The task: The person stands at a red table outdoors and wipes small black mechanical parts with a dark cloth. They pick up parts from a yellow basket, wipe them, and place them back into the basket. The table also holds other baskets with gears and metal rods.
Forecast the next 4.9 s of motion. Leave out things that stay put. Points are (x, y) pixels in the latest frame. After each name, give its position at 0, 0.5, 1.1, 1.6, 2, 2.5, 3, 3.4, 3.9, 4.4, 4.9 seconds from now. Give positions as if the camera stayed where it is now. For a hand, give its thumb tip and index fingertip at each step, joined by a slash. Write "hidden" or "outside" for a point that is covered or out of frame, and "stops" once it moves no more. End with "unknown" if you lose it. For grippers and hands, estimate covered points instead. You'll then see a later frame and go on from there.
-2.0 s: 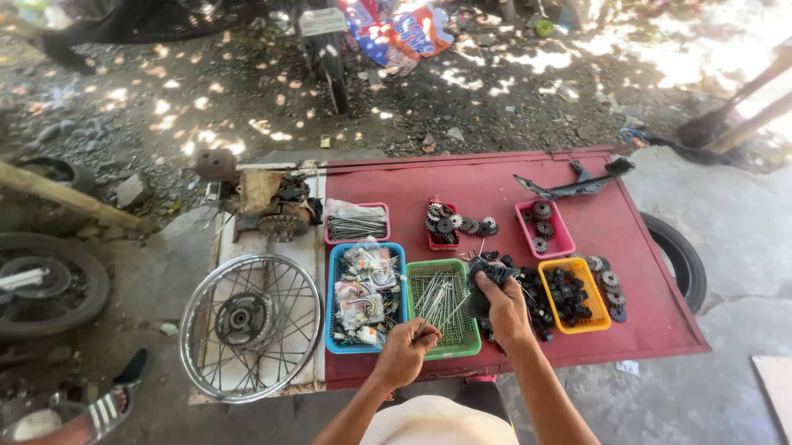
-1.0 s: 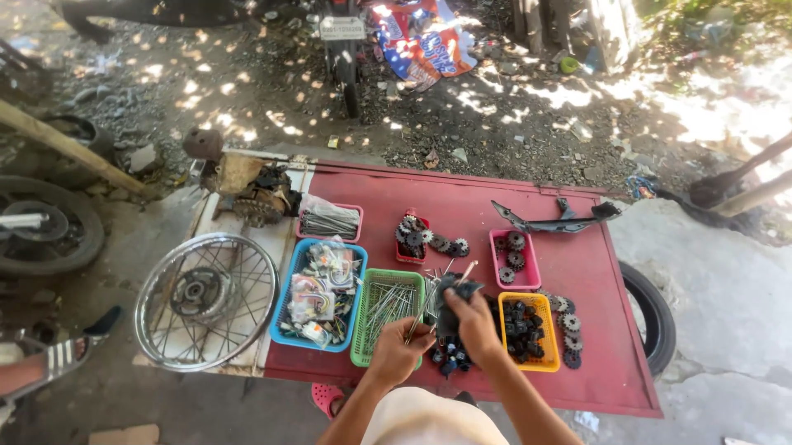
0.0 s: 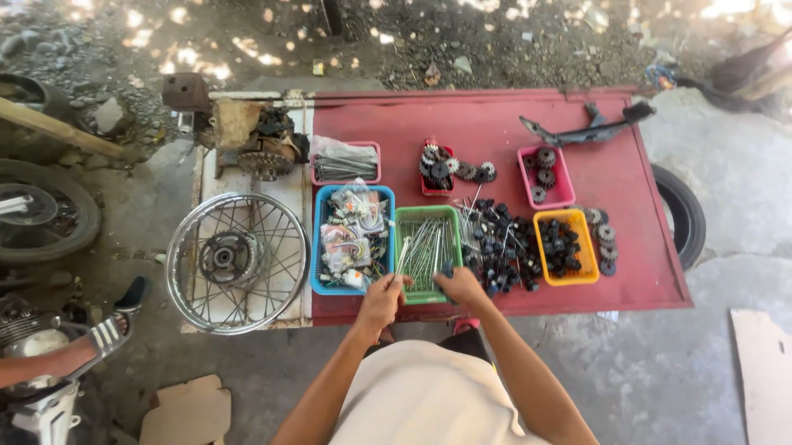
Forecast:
dark cloth: (447, 274) (450, 264) (478, 258) (453, 244) (441, 250) (477, 233) (521, 217) (482, 253) (477, 225) (502, 239) (521, 233)
bunch of thin metal spokes: (401, 262) (443, 254) (475, 248) (458, 225) (437, 238) (447, 248) (487, 229) (478, 222) (438, 222) (463, 240) (507, 219)
left hand: (398, 278)/(411, 283) (437, 270)/(444, 288) (464, 264)/(475, 275) (452, 266)/(448, 265) (422, 281)/(422, 285) (433, 280)/(443, 286) (475, 265)/(480, 280) (464, 267)/(472, 268) (431, 255)/(436, 260) (440, 267)/(451, 277) (479, 262)/(490, 267)
right hand: (435, 280)/(443, 289) (448, 253)/(447, 264) (474, 251)/(474, 254) (463, 242)/(451, 250) (436, 243)/(432, 241) (475, 227)/(465, 229) (528, 210)/(512, 214) (474, 250)/(468, 250) (472, 219)/(457, 218) (499, 227)/(489, 240) (511, 222)/(508, 237)

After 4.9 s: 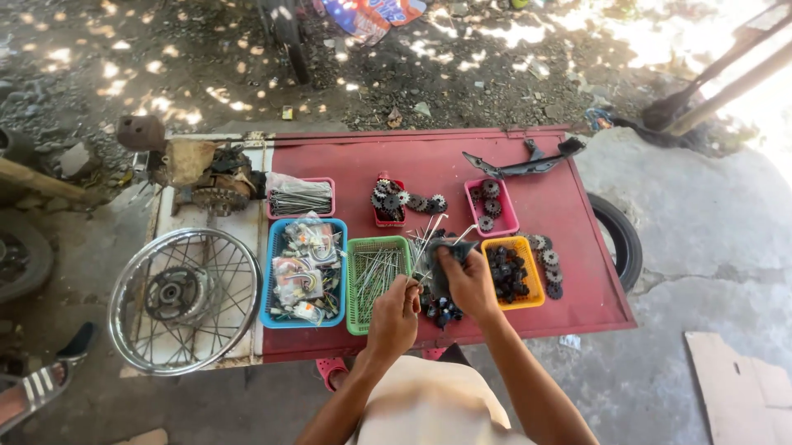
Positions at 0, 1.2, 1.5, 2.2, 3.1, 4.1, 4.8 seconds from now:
dark cloth: (447, 261) (412, 303) (404, 303) (458, 258) (416, 273) (447, 291) (442, 316)
bunch of thin metal spokes: (434, 248) (348, 284) (405, 288) (440, 288) (405, 288) (453, 269) (431, 333)
left hand: (413, 289)/(422, 294) (348, 315)/(354, 331) (389, 319)/(386, 331) (431, 326)/(441, 326) (401, 314)/(398, 311) (434, 310)/(434, 310) (424, 339)/(431, 340)
right hand: (437, 251)/(435, 265) (407, 279)/(402, 293) (391, 300)/(390, 302) (451, 250)/(444, 250) (407, 262)/(402, 269) (435, 283)/(434, 291) (432, 320)/(429, 313)

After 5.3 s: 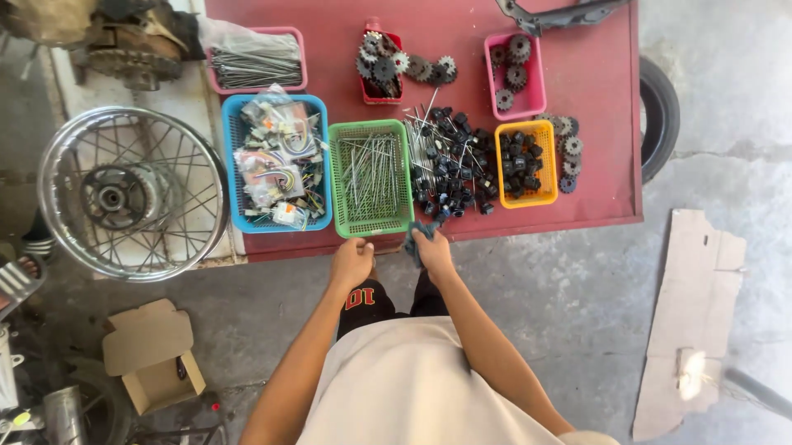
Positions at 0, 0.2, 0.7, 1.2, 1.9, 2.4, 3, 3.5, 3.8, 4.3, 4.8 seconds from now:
dark cloth: (422, 239) (453, 241) (486, 206) (507, 186) (517, 245) (538, 231) (564, 226) (539, 244) (528, 266) (545, 256) (573, 245)
bunch of thin metal spokes: (385, 246) (402, 243) hidden hidden hidden hidden hidden hidden hidden hidden hidden
small black plastic switch: hidden hidden (432, 182) (469, 181) (488, 240) (521, 232) (552, 231) (519, 227) (511, 248) (526, 265) (565, 264)
left hand: (370, 246)/(364, 244) (405, 246)/(403, 245) (444, 198)/(440, 185) (475, 187)/(468, 172) (499, 247)/(513, 228) (517, 255)/(542, 220) (554, 252)/(568, 218) (516, 250)/(534, 221) (500, 268)/(529, 243) (518, 275)/(542, 251) (559, 283)/(574, 272)
right hand: (415, 231)/(414, 236) (454, 231)/(452, 236) (498, 186)/(487, 196) (508, 174)/(508, 172) (502, 236)/(506, 215) (543, 208)/(525, 206) (564, 203)/(546, 212) (535, 227)/(520, 213) (527, 247)/(517, 230) (540, 249)/(524, 244) (563, 238)/(551, 237)

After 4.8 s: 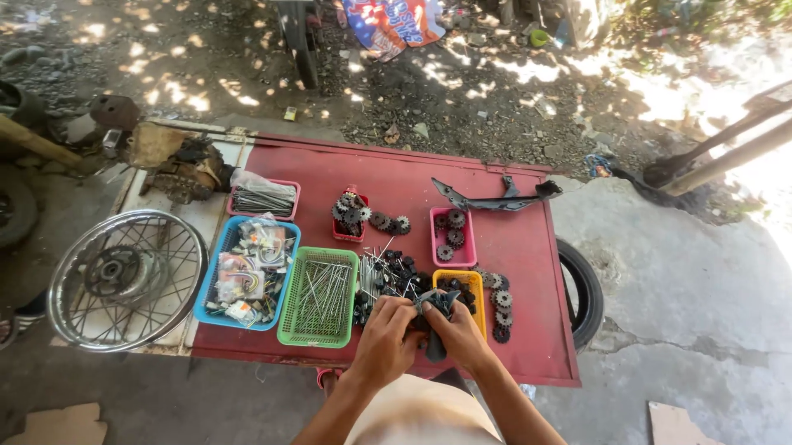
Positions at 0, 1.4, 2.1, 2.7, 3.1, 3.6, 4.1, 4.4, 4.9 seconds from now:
dark cloth: (437, 315) (435, 299) (433, 297) (417, 317) (438, 312) (427, 311) (404, 316) (421, 305) (453, 308)
small black plastic switch: (418, 316) (408, 284) (401, 296) (402, 291) (413, 294) (404, 305) (383, 294) (403, 292) (433, 296)
left hand: (415, 331)/(417, 316) (409, 302)/(415, 277) (406, 312)/(409, 291) (398, 294)/(404, 295) (421, 309)/(416, 295) (407, 319)/(412, 306) (382, 302)/(390, 290) (403, 302)/(409, 292) (430, 303)/(437, 294)
right hand: (427, 307)/(424, 310) (426, 290)/(418, 289) (432, 280)/(423, 283) (407, 316)/(412, 291) (426, 304)/(425, 291) (414, 304)/(417, 291) (391, 307)/(395, 297) (410, 294)/(411, 287) (441, 305)/(438, 287)

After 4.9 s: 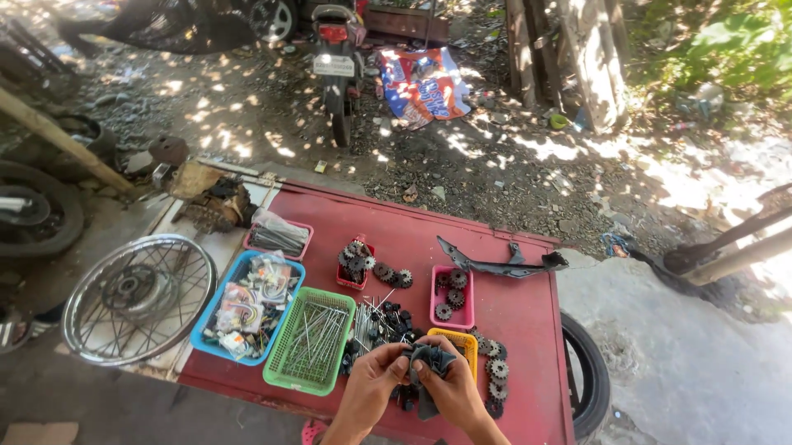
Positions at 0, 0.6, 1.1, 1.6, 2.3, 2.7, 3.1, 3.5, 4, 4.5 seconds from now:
dark cloth: (428, 370) (430, 359) (416, 382) (422, 373) (421, 378) (434, 368) (437, 375) (430, 413) (432, 382) (461, 416)
small black plastic switch: (411, 355) (412, 349) (404, 355) (408, 356) (403, 372) (415, 361) (416, 361) (413, 387) (407, 372) (439, 405)
left hand: (406, 362)/(415, 353) (409, 354)/(419, 346) (399, 355)/(412, 353) (403, 360)/(417, 358) (399, 382)/(407, 369) (413, 372)/(422, 361) (413, 373)/(422, 354) (403, 402)/(420, 378) (405, 390)/(415, 368) (442, 417)/(446, 398)
right hand: (416, 365)/(416, 346) (418, 349)/(420, 335) (405, 371)/(418, 355) (411, 358)/(420, 346) (406, 369)/(402, 355) (422, 359)/(419, 343) (430, 359)/(434, 344) (425, 392)/(426, 380) (418, 370)/(418, 360) (445, 402)/(444, 403)

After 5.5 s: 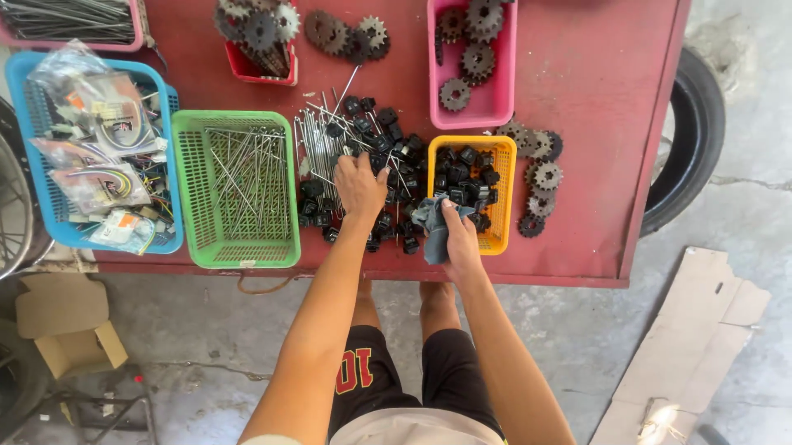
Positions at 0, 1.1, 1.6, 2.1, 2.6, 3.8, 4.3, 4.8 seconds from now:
dark cloth: (436, 224) (377, 394) (441, 425) (433, 427) outside outside outside outside
small black plastic switch: (356, 153) (340, 365) outside outside outside outside outside outside
left hand: (385, 173)/(366, 156) (334, 404)/(356, 334) outside outside outside outside outside outside
right hand: (445, 199)/(435, 206) (360, 390)/(365, 355) (446, 410)/(448, 380) (428, 412)/(430, 382) outside/(420, 435) outside outside outside

